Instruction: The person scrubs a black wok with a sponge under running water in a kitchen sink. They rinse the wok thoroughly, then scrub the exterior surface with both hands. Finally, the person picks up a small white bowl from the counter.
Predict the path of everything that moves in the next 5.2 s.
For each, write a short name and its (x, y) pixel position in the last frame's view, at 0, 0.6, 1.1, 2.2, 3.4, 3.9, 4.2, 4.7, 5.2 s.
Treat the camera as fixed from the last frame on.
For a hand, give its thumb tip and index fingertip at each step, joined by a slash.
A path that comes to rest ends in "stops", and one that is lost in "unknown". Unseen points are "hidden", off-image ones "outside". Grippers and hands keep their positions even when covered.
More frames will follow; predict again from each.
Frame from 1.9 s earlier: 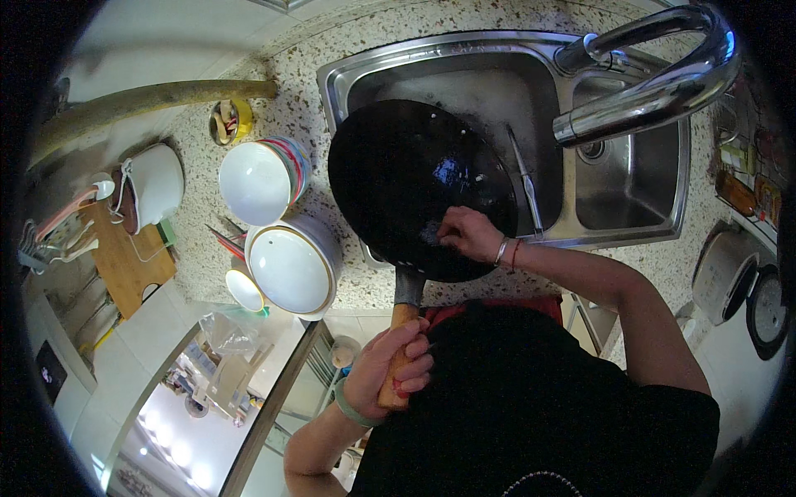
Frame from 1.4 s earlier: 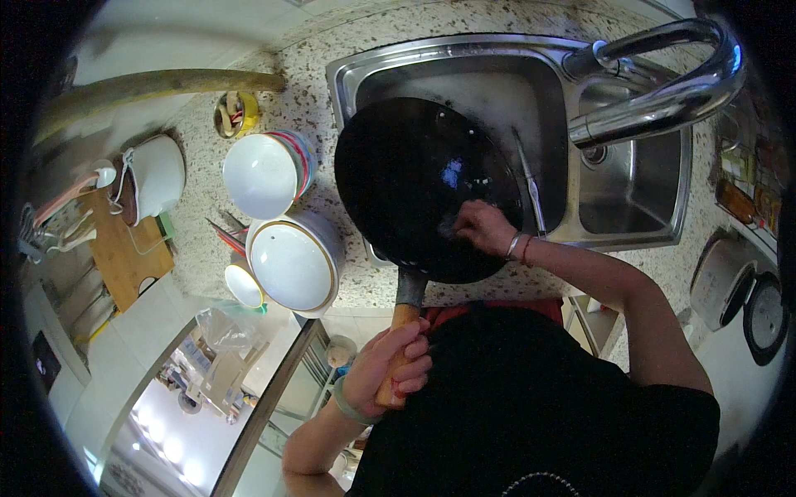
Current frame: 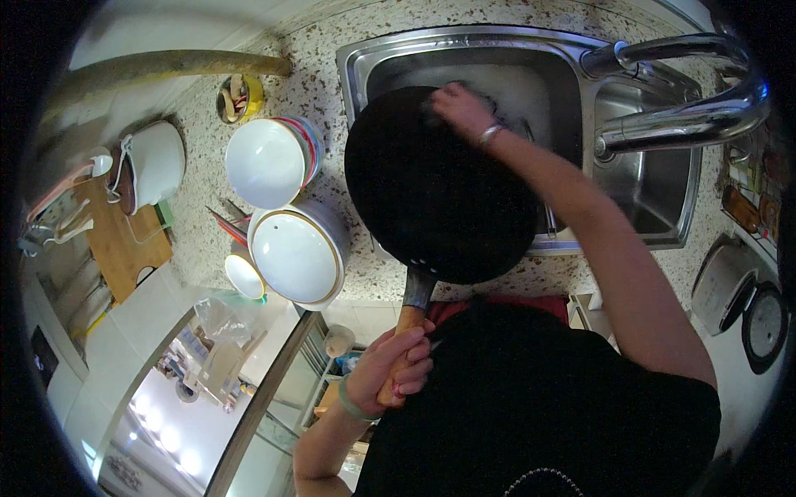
small gray scouring sponge: (430, 112) (467, 130) (457, 137) (403, 126) (410, 189) (484, 92) (406, 119) (422, 221) (469, 184)
left hand: (412, 327)/(431, 328) (420, 322)/(437, 320) (425, 319)/(440, 316) (424, 322)/(439, 320) (428, 320)/(440, 316) (421, 316)/(439, 313) stops
right hand: (444, 119)/(437, 114) (481, 146)/(472, 137) (468, 148)/(466, 145) (407, 137)/(410, 134) (426, 190)/(427, 187) (496, 98)/(489, 88) (431, 123)/(425, 116) (438, 220)/(436, 217) (479, 189)/(474, 182)

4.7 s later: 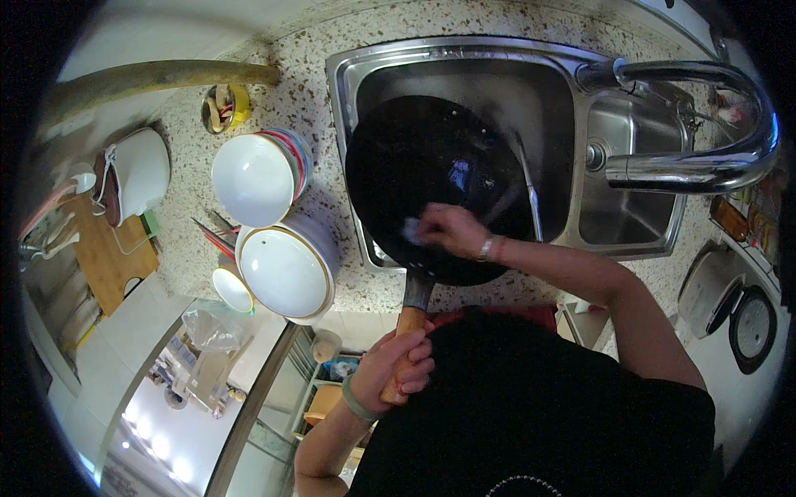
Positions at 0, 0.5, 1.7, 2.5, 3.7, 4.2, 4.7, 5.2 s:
black wok with wooden handle: (437, 190) (437, 190) (439, 193) (441, 194) (439, 193) (444, 194) (441, 207) (433, 221)
small gray scouring sponge: (414, 230) (463, 193) (450, 121) (480, 163) (440, 212) (462, 189) (471, 160) (480, 175)
left hand: (417, 331)/(432, 325) (418, 330)/(434, 326) (420, 337)/(433, 329) (425, 338)/(436, 328) stops
right hand: (430, 229)/(429, 225) (472, 198)/(468, 191) (465, 124)/(453, 117) (488, 176)/(483, 165) (458, 220)/(451, 214) (466, 203)/(462, 197) (479, 175)/(475, 172) (487, 186)/(484, 183)

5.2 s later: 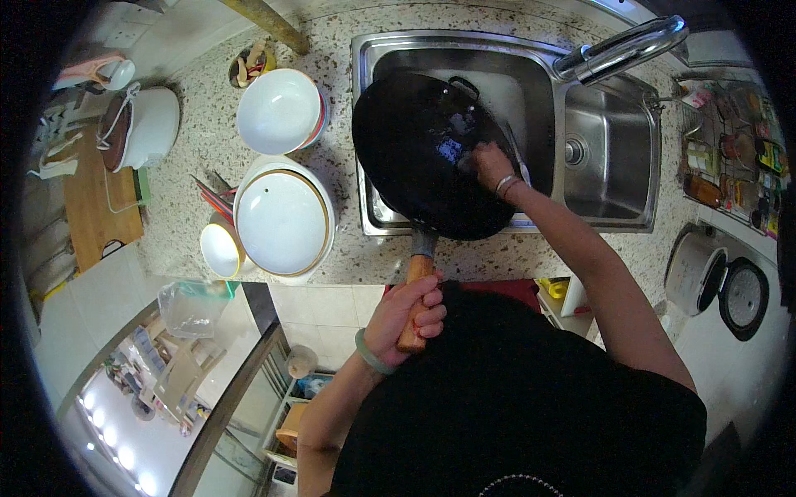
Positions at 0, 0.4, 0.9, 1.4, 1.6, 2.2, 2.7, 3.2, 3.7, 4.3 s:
small gray scouring sponge: (466, 162) (469, 158) (463, 166) (446, 180) (407, 212) (478, 180) (480, 149) (461, 126) (457, 128) (454, 169)
left hand: (430, 279)/(438, 277) (425, 282)/(435, 278) (422, 284)/(436, 281) (420, 282)/(435, 281) (419, 284)/(434, 284) (420, 288)/(432, 283) (419, 285)/(436, 283) stops
right hand: (473, 171)/(471, 169) (480, 167)/(475, 167) (468, 178)/(467, 177) (456, 187)/(456, 183) (427, 216)/(427, 211) (480, 191)/(477, 188) (490, 162)/(485, 157) (477, 148)/(468, 135) (469, 143)/(466, 137) (467, 171)/(463, 168)

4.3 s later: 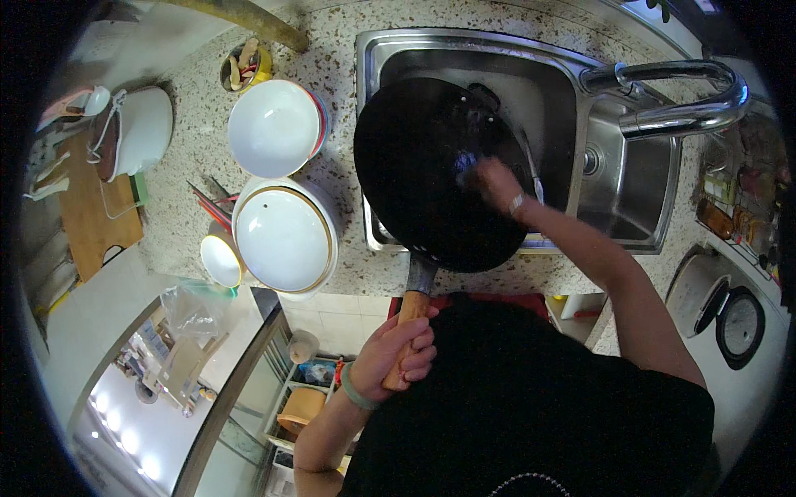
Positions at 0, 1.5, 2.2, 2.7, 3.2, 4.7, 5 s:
small gray scouring sponge: (466, 175) (479, 186) (461, 161) (458, 163) (468, 157) (481, 157) (491, 210)
left hand: (420, 317)/(437, 310) (415, 321)/(433, 313) (421, 324)/(436, 314) (415, 325)/(432, 317) (409, 331)/(427, 321) (405, 329)/(425, 318) (402, 329)/(422, 317)
right hand: (479, 178)/(476, 175) (487, 189)/(478, 183) (480, 174)/(468, 165) (481, 170)/(472, 162) (488, 171)/(477, 161) (498, 171)/(491, 164) (508, 207)/(496, 197)

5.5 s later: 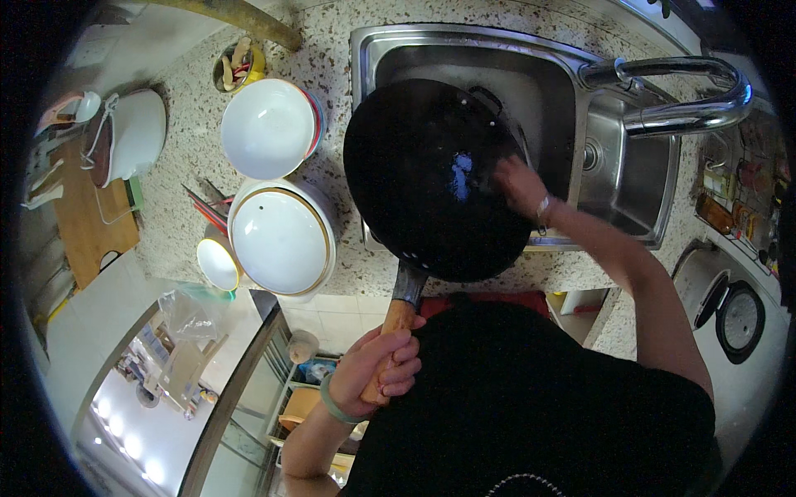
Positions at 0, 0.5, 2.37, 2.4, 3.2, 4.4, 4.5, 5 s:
small gray scouring sponge: (491, 179) (484, 131) (397, 174) (413, 152) (379, 195) (418, 230) (439, 173) (417, 181)
right hand: (507, 185)/(494, 173) (499, 141)/(485, 132) (410, 189)/(409, 181) (427, 170)/(425, 162) (393, 198)/(395, 191) (436, 230)/(436, 224) (453, 184)/(449, 177) (436, 188)/(436, 184)

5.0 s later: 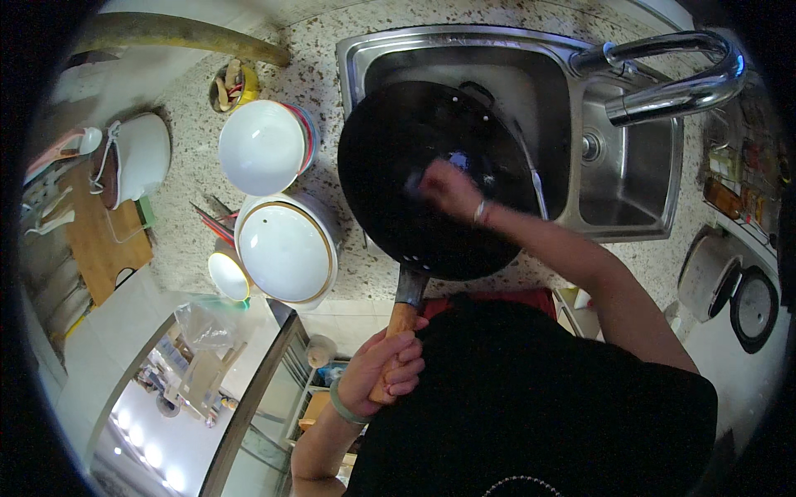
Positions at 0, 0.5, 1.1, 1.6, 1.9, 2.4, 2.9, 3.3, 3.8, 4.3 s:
black wok with wooden handle: (435, 180) (433, 179) (429, 183) (428, 184) (430, 182) (431, 181) (424, 187) (428, 188) (428, 186) (416, 191)
small gray scouring sponge: (415, 185) (428, 195) (451, 211) (457, 207) (466, 171) (466, 155) (463, 143) (461, 132) (439, 135) (457, 199)
left hand: (407, 334)/(424, 321) (406, 332)/(423, 320) (405, 337)/(422, 323) (405, 337)/(421, 324) (408, 334)/(425, 319) (408, 332)/(425, 319) (389, 344)/(410, 329) (391, 345)/(412, 329) (389, 347)/(412, 330) (386, 352)/(407, 334)
right hand: (434, 190)/(434, 186) (443, 197)/(441, 194) (468, 214)/(464, 209) (476, 206)/(470, 199) (486, 173)/(477, 165) (482, 165)/(476, 157) (477, 153)/(470, 147) (481, 145)/(474, 142) (459, 147)/(444, 139) (475, 203)/(471, 198)

